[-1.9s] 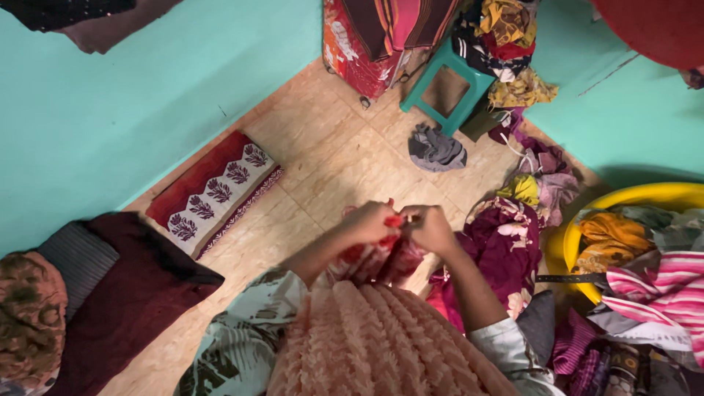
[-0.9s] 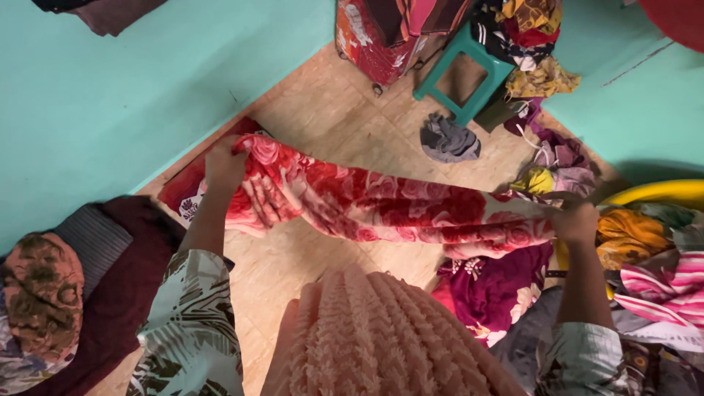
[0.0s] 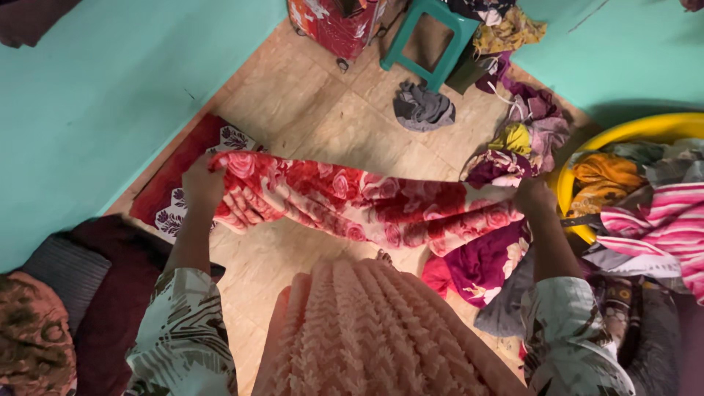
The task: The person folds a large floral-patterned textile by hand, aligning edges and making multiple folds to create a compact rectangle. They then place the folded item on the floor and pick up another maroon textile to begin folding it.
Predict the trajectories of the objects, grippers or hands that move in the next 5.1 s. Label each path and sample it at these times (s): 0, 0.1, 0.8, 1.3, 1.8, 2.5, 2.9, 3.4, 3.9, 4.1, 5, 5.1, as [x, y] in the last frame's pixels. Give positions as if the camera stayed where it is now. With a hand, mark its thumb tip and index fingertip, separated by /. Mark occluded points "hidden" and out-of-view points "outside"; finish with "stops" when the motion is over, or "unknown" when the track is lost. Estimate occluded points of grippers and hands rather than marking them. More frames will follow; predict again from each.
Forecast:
red and white rose-patterned sheet: [368, 204] [369, 200] [371, 205] [374, 212] [376, 167] [374, 199] [367, 201] [364, 161] [345, 136] [363, 148] [330, 178] [307, 249]
left hand: [226, 165]/[217, 155] [234, 168]/[226, 160] [205, 194]/[206, 187] [238, 186]/[237, 179] [227, 171]/[222, 162] [413, 171]/[408, 140] [400, 140]/[393, 133] [376, 101]/[372, 90] [237, 60]/[226, 35] [236, 87]/[225, 74] [263, 232]/[257, 229] [269, 271]/[263, 270]
right hand: [512, 200]/[519, 192] [506, 195]/[512, 192] [558, 178]/[568, 181] [520, 174]/[525, 172] [531, 129]/[530, 119] [419, 156]/[412, 137] [380, 171]/[413, 131] [405, 179]/[415, 169] [505, 147]/[509, 141] [536, 139]/[530, 135] [419, 215]/[422, 208] [378, 252]/[381, 244]

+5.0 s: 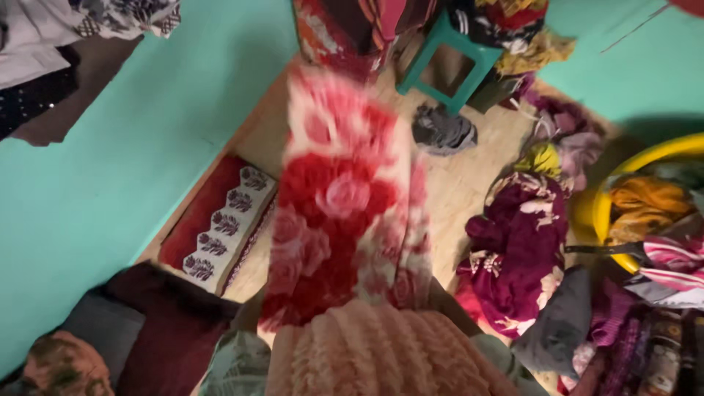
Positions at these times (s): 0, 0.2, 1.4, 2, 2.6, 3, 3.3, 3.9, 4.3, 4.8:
red and white rose-patterned sheet: [350, 209] [330, 281] [377, 120] [372, 195] [366, 217] [371, 167] [363, 189] [370, 210] [366, 168] [376, 122]
left hand: [285, 267]/[280, 262] [293, 305]/[286, 302] outside [286, 211]/[290, 202] [274, 208]/[262, 200] [225, 107]/[233, 107] [278, 192]/[283, 198] [266, 195]/[260, 187] [219, 120]/[209, 108] [202, 67]/[191, 69]
right hand: [442, 243]/[445, 236] [401, 282]/[404, 273] [613, 52]/[605, 49] [494, 214]/[494, 204] [491, 187]/[487, 174] [531, 106]/[529, 106] [472, 207]/[477, 204] [498, 157]/[498, 148] [534, 88]/[532, 88] [553, 42]/[553, 32]

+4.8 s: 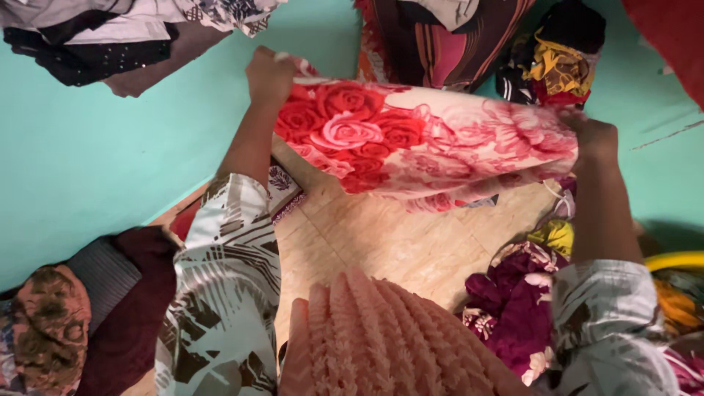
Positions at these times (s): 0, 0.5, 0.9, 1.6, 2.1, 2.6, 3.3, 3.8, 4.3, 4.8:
red and white rose-patterned sheet: [412, 141] [391, 202] [395, 197] [394, 205] [404, 194] [407, 163] [406, 158] [405, 187] [408, 189] [409, 164]
left hand: [290, 60]/[280, 61] [292, 182]/[301, 168] [288, 139]/[287, 123] [313, 161]/[308, 152] [302, 144]/[301, 125] [304, 80]/[296, 69] [291, 68]/[284, 60] [319, 133]/[293, 127] [306, 136]/[306, 112] [296, 102]/[290, 86]
right hand: [571, 113]/[572, 107] [523, 198]/[507, 171] [541, 172]/[542, 147] [502, 199]/[497, 187] [543, 190]/[546, 162] [573, 153]/[584, 136] [576, 151]/[575, 140] [578, 148]/[575, 140] [556, 165]/[563, 159] [560, 164]/[548, 146]

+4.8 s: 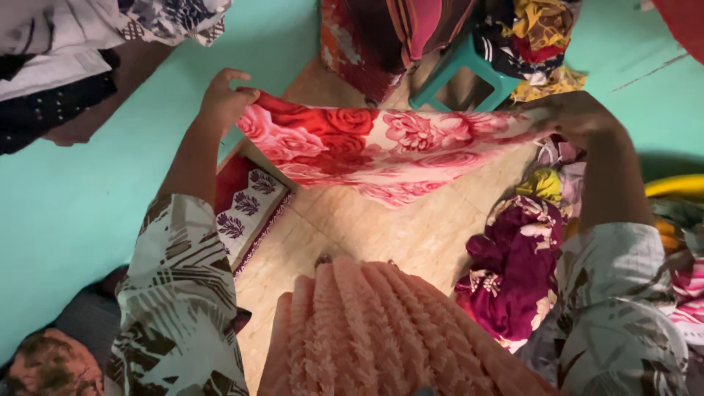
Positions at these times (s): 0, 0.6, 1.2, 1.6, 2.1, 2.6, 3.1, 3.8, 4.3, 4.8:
red and white rose-patterned sheet: [385, 148] [376, 97] [350, 203] [347, 249] [352, 238] [380, 161] [383, 134] [340, 186] [330, 223] [323, 231]
left hand: [257, 97]/[249, 80] [261, 43]/[258, 9] [270, 231]/[272, 224] [285, 288]/[288, 281] [278, 255]/[277, 255] [299, 123]/[292, 119] [285, 130]/[278, 116] [270, 250]/[266, 250] [262, 275]/[264, 270] [264, 260]/[256, 264]
right hand: [537, 129]/[523, 112] [548, 55]/[555, 32] [461, 234]/[456, 224] [435, 288]/[431, 273] [436, 252]/[440, 253] [488, 134]/[487, 134] [507, 148]/[511, 142] [401, 271]/[406, 264] [380, 294]/[384, 287] [379, 275]/[379, 275]

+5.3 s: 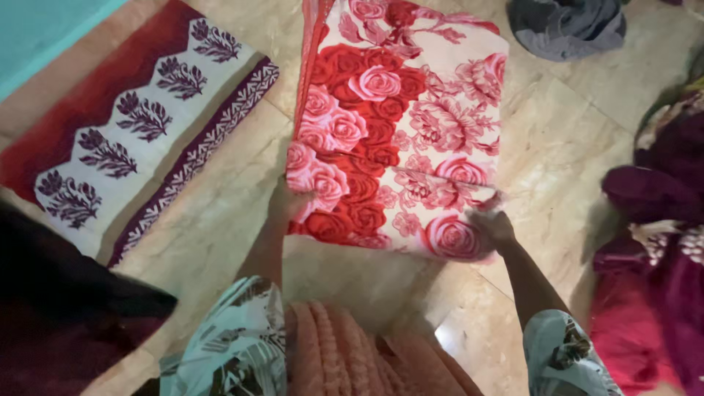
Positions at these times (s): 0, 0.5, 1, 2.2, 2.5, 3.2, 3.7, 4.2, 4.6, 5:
red and white rose-patterned sheet: [396, 132] [396, 166] [391, 198] [387, 154] [396, 155] [394, 160] [403, 161] [406, 174] [404, 210] [409, 252]
left hand: [312, 192]/[288, 177] [320, 251]/[303, 227] [300, 255]/[303, 218] [363, 192]/[354, 162] [342, 190]/[320, 158] [329, 218]/[319, 184] [387, 261]/[388, 227] [325, 261]/[330, 239] [305, 291]/[314, 280] [274, 251]/[284, 257]
right hand: [468, 212]/[481, 215] [464, 276]/[469, 255] [482, 262]/[477, 276] [361, 191]/[370, 164] [463, 193]/[492, 178] [445, 227]/[471, 202] [406, 246]/[412, 219] [489, 293]/[481, 259] [519, 315]/[501, 292] [573, 232]/[556, 211]

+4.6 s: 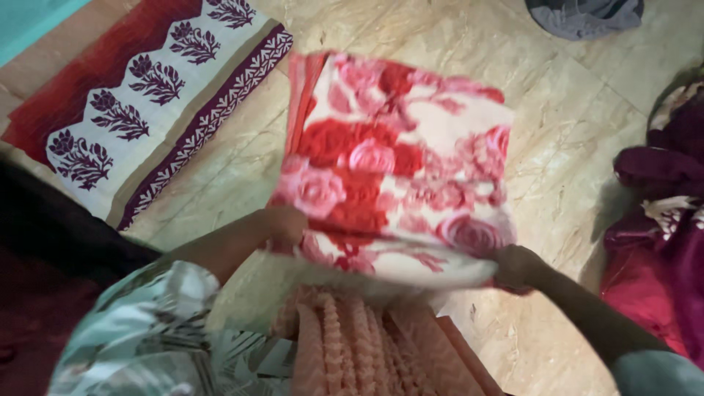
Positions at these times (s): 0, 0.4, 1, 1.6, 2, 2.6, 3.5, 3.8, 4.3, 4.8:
red and white rose-patterned sheet: [394, 174] [394, 211] [391, 174] [400, 172] [400, 173] [389, 179] [405, 179] [409, 188] stops
left hand: [291, 245]/[301, 237] [262, 201]/[272, 209] [303, 153]/[272, 136] [379, 145]/[367, 119] [309, 136]/[276, 120] [335, 178]/[309, 158] [393, 179]/[387, 156] [312, 165]/[280, 144] [314, 190]/[307, 199] [322, 190]/[322, 180]
right hand: [498, 281]/[483, 260] [556, 200]/[542, 181] [485, 160]/[508, 154] [387, 146]/[400, 121] [492, 141]/[523, 128] [493, 204]/[514, 198] [422, 190]/[425, 168] [469, 157]/[490, 132] [527, 180]/[515, 180] [503, 194]/[498, 191]

